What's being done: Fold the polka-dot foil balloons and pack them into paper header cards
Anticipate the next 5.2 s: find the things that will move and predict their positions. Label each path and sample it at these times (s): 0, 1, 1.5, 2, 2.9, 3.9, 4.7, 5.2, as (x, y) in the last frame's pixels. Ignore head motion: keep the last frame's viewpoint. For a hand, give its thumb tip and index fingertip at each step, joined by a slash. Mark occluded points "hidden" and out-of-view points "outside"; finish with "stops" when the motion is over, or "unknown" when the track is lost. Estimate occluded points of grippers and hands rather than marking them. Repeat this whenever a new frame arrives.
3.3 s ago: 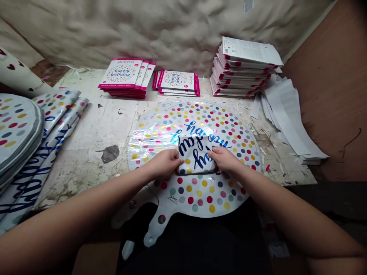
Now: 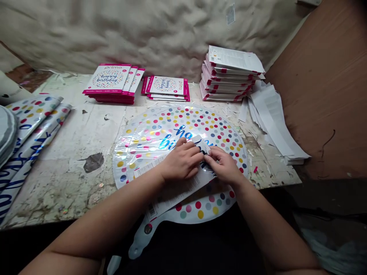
white and pink paper header card pouch: (172, 183) (192, 177) (192, 182) (195, 186) (191, 159) (179, 152) (178, 158) (224, 127)
left hand: (198, 165)/(195, 162) (174, 154)/(175, 157) (183, 172)/(179, 188) (187, 174)/(184, 188) (176, 195)/(184, 172) (172, 168)/(170, 173) (163, 160)/(162, 156) (189, 141)/(189, 115)
right hand: (211, 154)/(210, 155) (215, 124)/(210, 138) (185, 165)/(182, 166) (189, 167)/(187, 172) (178, 197)/(186, 170) (185, 182)/(177, 172) (216, 168)/(214, 171) (236, 140)/(230, 132)

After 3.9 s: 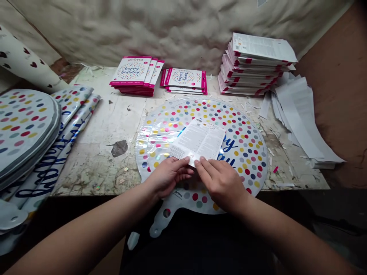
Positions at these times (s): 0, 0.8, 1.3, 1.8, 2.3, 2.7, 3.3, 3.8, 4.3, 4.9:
white and pink paper header card pouch: (199, 143) (195, 149) (246, 122) (184, 75) stops
polka-dot foil birthday balloon: (227, 149) (227, 149) (227, 149) (227, 149) (213, 153) (208, 149) (205, 151) (199, 151) (202, 130) (205, 122)
left hand: (190, 158)/(189, 162) (183, 150)/(181, 146) (220, 128)/(223, 101) (176, 83)/(184, 79) (209, 139)/(209, 140) (203, 200)/(196, 198) (165, 186)/(174, 172) (163, 177)/(175, 175) unknown
right hand: (204, 172)/(196, 162) (236, 161)/(233, 164) (265, 132)/(259, 123) (250, 153)/(246, 146) (235, 196)/(221, 186) (239, 204)/(223, 185) (219, 172)/(219, 181) (263, 175)/(255, 159) (249, 127)/(253, 134) (203, 152)/(204, 134)

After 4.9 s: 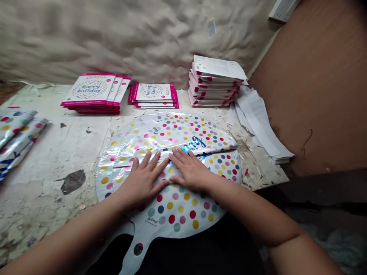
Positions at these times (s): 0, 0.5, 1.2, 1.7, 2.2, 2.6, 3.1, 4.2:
polka-dot foil birthday balloon: (175, 140) (171, 145) (128, 149) (137, 143) (160, 114) (163, 203) (168, 194) (150, 203)
left hand: (167, 180)/(169, 160) (193, 179)/(185, 155) (128, 204)/(140, 194) (122, 173)/(123, 177) (135, 183)/(137, 164) (159, 178)/(172, 170) (162, 161)/(162, 145) (155, 184)/(159, 182)
right hand: (178, 170)/(178, 150) (232, 151)/(226, 147) (134, 169)/(141, 163) (139, 168)/(139, 163) (206, 140)/(197, 131) (195, 210)/(182, 208) (193, 206)/(181, 205) (192, 161)/(182, 169)

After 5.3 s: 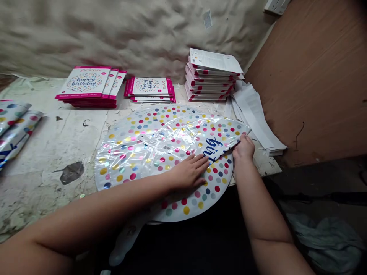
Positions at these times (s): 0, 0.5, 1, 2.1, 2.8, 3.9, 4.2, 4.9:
polka-dot foil birthday balloon: (192, 145) (177, 157) (175, 155) (170, 176) (161, 163) (161, 161) (167, 167) (178, 167)
left hand: (207, 182)/(210, 164) (161, 187)/(167, 180) (160, 207)/(166, 196) (190, 162)/(196, 148) (159, 155)/(166, 143) (170, 196)/(171, 170) (164, 185)/(170, 167) (159, 178)/(161, 183)
right hand: (244, 130)/(240, 132) (181, 192)/(166, 184) (176, 194)/(164, 187) (192, 187)/(183, 184) (194, 160)/(197, 167) (190, 174)/(181, 163) (186, 191)/(173, 188) (185, 174)/(183, 176)

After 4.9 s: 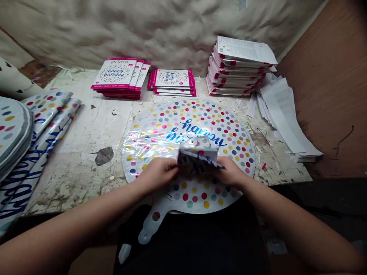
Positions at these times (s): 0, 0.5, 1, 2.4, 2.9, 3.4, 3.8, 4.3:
polka-dot foil birthday balloon: (198, 160) (199, 152) (193, 150) hidden hidden hidden (237, 135) (231, 138)
white and pink paper header card pouch: (246, 50) (246, 50) (246, 50) (249, 44) (257, 42) (193, 151) (195, 161) (193, 167)
left hand: (180, 170)/(180, 175) (189, 166)/(191, 151) (182, 142)/(184, 147) unknown
right hand: (205, 169)/(203, 170) (210, 147)/(210, 149) (196, 151)/(203, 134) (240, 58)/(244, 51) (247, 53)/(244, 54) (206, 182)/(196, 174) (242, 136)/(245, 138) (237, 139)/(238, 141)

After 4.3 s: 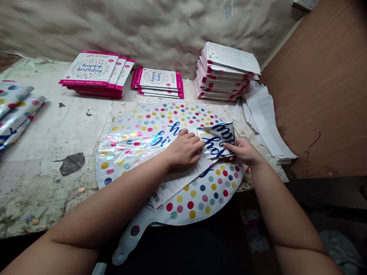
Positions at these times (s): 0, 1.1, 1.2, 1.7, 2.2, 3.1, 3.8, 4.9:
polka-dot foil birthday balloon: (217, 143) (203, 109) (194, 113) (186, 115) hidden hidden hidden hidden
white and pink paper header card pouch: (178, 174) (199, 127) (192, 128) (184, 124) (179, 135) (190, 197) (184, 179) (183, 152)
left hand: (199, 153)/(199, 150) (177, 133)/(171, 94) (175, 135)/(166, 97) (175, 139)/(156, 92) (174, 142)/(171, 112) (177, 171)/(171, 189) (167, 168)/(168, 178) (171, 170)/(177, 164)
right hand: (223, 144)/(224, 146) (210, 135)/(216, 123) (200, 139)/(209, 123) (190, 141)/(201, 114) (199, 136)/(202, 118) (181, 160)/(179, 164) (205, 159)/(200, 161) (190, 175)/(187, 165)

